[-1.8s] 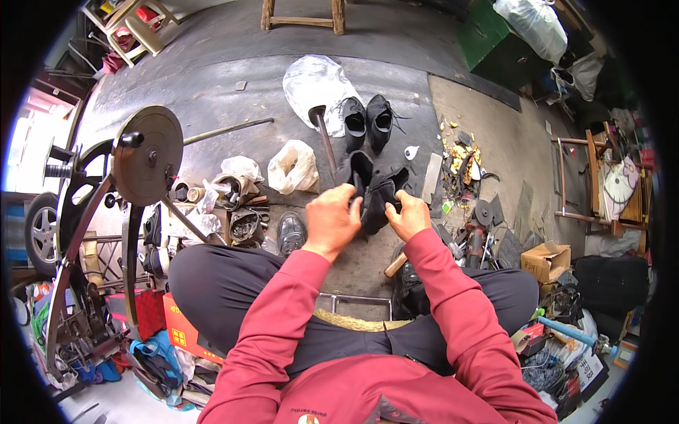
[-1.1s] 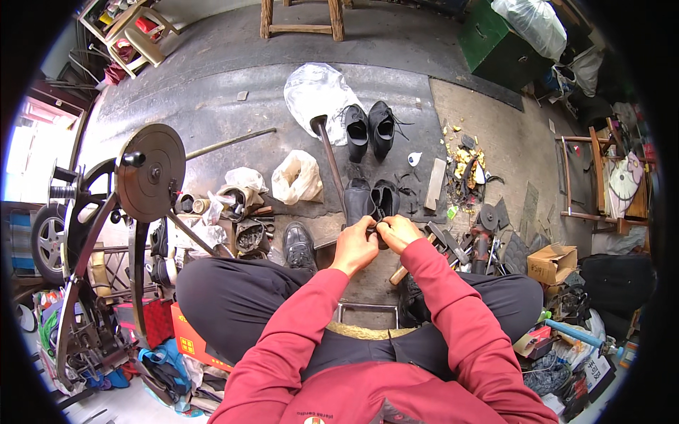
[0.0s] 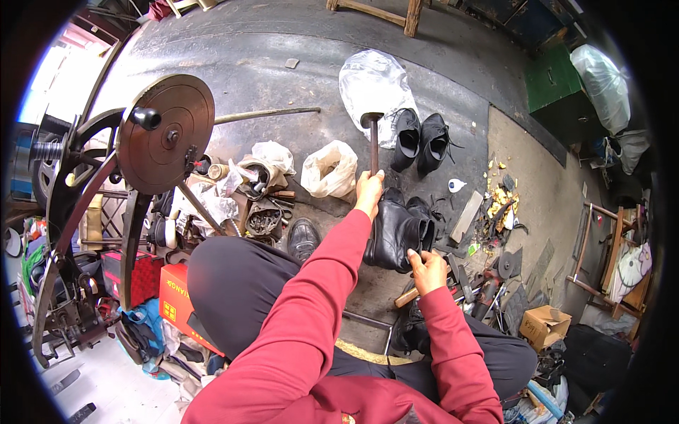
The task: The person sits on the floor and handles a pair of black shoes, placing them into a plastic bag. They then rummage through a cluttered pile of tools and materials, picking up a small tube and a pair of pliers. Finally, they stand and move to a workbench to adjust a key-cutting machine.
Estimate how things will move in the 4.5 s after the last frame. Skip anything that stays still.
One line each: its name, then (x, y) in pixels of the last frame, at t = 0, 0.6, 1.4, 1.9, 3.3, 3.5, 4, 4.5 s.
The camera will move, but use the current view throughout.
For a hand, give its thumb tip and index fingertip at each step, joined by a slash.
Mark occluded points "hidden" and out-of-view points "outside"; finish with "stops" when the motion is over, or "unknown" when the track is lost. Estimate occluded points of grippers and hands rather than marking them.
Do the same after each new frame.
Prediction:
pair of black ankle boots: (399, 228) (409, 238) (412, 245) (413, 243) (503, 330) (520, 325) (463, 254) (388, 247)
pair of black lace-up shoes: (419, 141) (419, 141) (430, 135) (442, 137) stops
clear plastic bag: (375, 90) (375, 90) (375, 90) (377, 88) (506, 70) (529, 155) (434, 243) (457, 292)
iron cobbler's last stand: (375, 159) (349, 151) (345, 138) stops
left hand: (381, 170)/(379, 173) (365, 164)/(357, 150) (398, 137)/(400, 123) (391, 115)/(391, 109) (488, 65)/(507, 51) (483, 159)/(495, 149) (419, 303)/(446, 247) (377, 299)/(386, 291)
right hand: (411, 253)/(418, 265) (419, 264)/(426, 278) (420, 279)/(423, 295) (420, 279)/(423, 293) (542, 367)/(529, 361) (568, 354)/(556, 338) (500, 268)/(490, 265) (399, 233)/(388, 237)

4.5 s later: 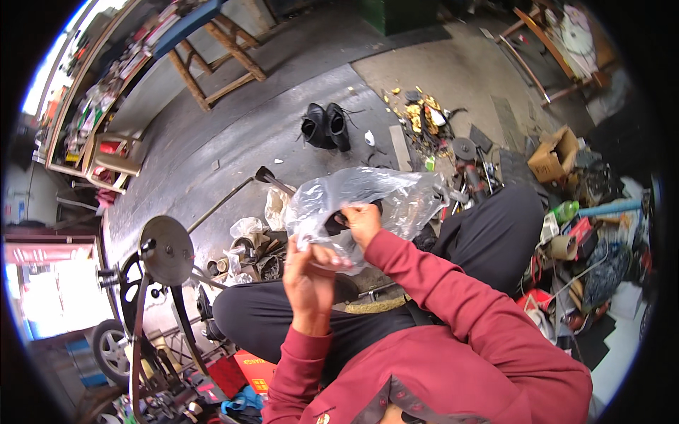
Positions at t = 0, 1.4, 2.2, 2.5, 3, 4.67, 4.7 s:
pair of black ankle boots: (342, 219) (325, 188) (308, 161) (295, 161) stops
clear plastic bag: (366, 201) (328, 170) (308, 162) (290, 156) stops
left hand: (304, 247)/(308, 239) (276, 185)/(276, 172) (286, 187)/(285, 179) (289, 191)/(289, 181) (291, 191)/(288, 185) (293, 186)/(286, 179) (292, 185)/(284, 178)
right hand: (340, 205)/(336, 213) (296, 183)/(300, 193) (332, 133)/(335, 129) (322, 143)/(318, 125) (318, 116)/(325, 113) (340, 151)/(336, 135) (337, 153)/(335, 138)

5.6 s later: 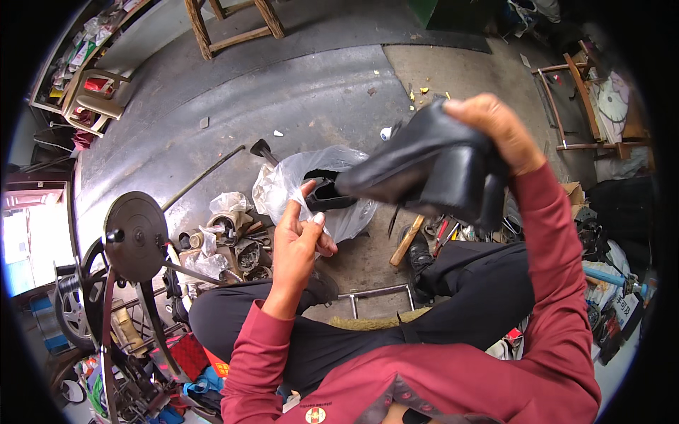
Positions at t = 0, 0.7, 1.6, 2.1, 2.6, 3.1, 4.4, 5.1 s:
pair of black lace-up shoes: (430, 164) (351, 192) (323, 198) (339, 220) (344, 214) (326, 206) (329, 206) (319, 204)
clear plastic bag: (321, 193) (289, 201) (297, 210) (309, 197) (329, 193) (325, 195) (324, 203) (322, 196)
left hand: (321, 215)/(313, 186) (342, 229)/(335, 199) (359, 189)/(354, 165) (318, 194)/(320, 171) (278, 205)/(285, 180) (283, 212)/(288, 186) (306, 214)/(311, 190) (289, 209)/(294, 186)
right hand: (450, 106)/(436, 122) (325, 168)/(343, 178) (339, 199)/(348, 194) (387, 171)/(385, 173) (375, 218)/(394, 200) (341, 219)/(349, 209) (331, 226)/(332, 211) (327, 231)/(328, 210)

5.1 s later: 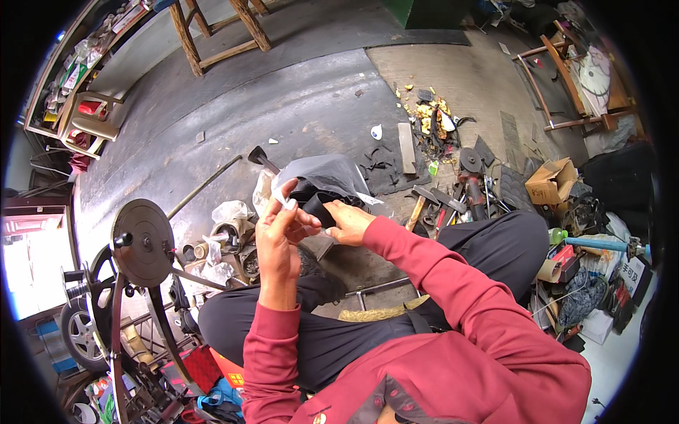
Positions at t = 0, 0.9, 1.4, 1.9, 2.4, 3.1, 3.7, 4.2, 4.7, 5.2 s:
pair of black lace-up shoes: (318, 201) (342, 212) (342, 216) (297, 210) (298, 198) (222, 112) hidden hidden hidden hidden
clear plastic bag: (321, 189) (347, 189) (347, 188) (325, 180) (341, 148) (271, 68) (161, 193) (181, 219) (169, 212) (169, 212)
left hand: (291, 203)/(293, 182) (284, 194)/(294, 181) (292, 191)/(303, 181) (365, 229)/(358, 212) (360, 257)/(354, 232) (260, 343)/(243, 334) (230, 367)/(228, 356) (232, 369)/(229, 359) (243, 364)/(233, 353) (225, 320)/(221, 314)
right hand: (329, 227)/(328, 208) (398, 179)/(402, 194) (392, 190)/(390, 198) (346, 189)/(340, 198) (335, 93)/(324, 102) (171, 27)/(175, 35) (110, 189)/(118, 199) (152, 228)/(159, 238) (175, 128)/(180, 136) (422, 131)/(417, 128)

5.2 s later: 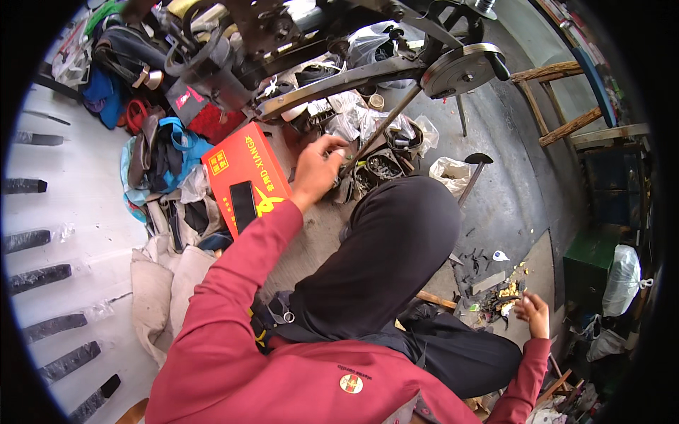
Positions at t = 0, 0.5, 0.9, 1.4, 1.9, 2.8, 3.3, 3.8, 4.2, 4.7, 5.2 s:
small beige plastic bag: (451, 176) (451, 176) (451, 176) (451, 176) (451, 176) (451, 176) (441, 175) (462, 182) (538, 297) (520, 379) (331, 418)
black sneaker with white sole: hidden hidden hidden (303, 76) (294, 89) (307, 79) (307, 79) hidden hidden hidden hidden
left hand: (342, 151)/(346, 144) (295, 89)/(288, 79) (302, 82)/(287, 76) (299, 81)/(286, 81) (296, 75)/(283, 69) (399, 172)/(401, 155) (433, 187)/(440, 147) (442, 166)/(459, 176) (536, 258)/(543, 265) (542, 367)/(547, 354) (489, 354)/(488, 342)
right hand: (527, 300)/(524, 294) (510, 326)/(506, 326) (508, 327)/(503, 328) (505, 331)/(502, 330) (500, 336)/(497, 333) (513, 336)/(510, 330) (509, 345)/(508, 339) (511, 336)/(521, 323) (503, 274)/(550, 289) (499, 368)/(531, 372) (335, 423)/(341, 419)

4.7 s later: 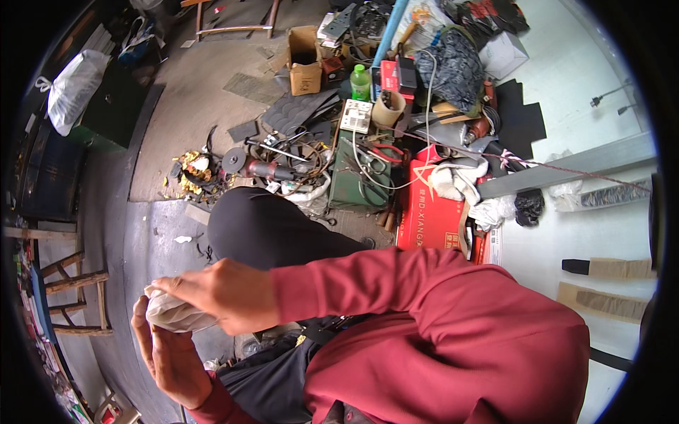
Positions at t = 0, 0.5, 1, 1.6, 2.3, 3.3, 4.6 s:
small beige plastic bag: (178, 308) (449, 213) (423, 148) hidden hidden hidden hidden
wooden-handled hammer: (260, 255) (260, 255) (260, 255) (260, 255) (260, 255) (260, 255) (373, 223)
left hand: (150, 337)/(138, 297) (220, 318)/(218, 296) (227, 362)/(224, 353) (248, 370)/(241, 361) outside/(197, 418) outside/(208, 423) outside
right hand: (209, 317)/(159, 277) (453, 198)/(444, 189) (429, 140)/(438, 130) (414, 159)/(416, 142) (403, 221)/(412, 223) (268, 196)/(277, 196) (372, 205)/(363, 194)

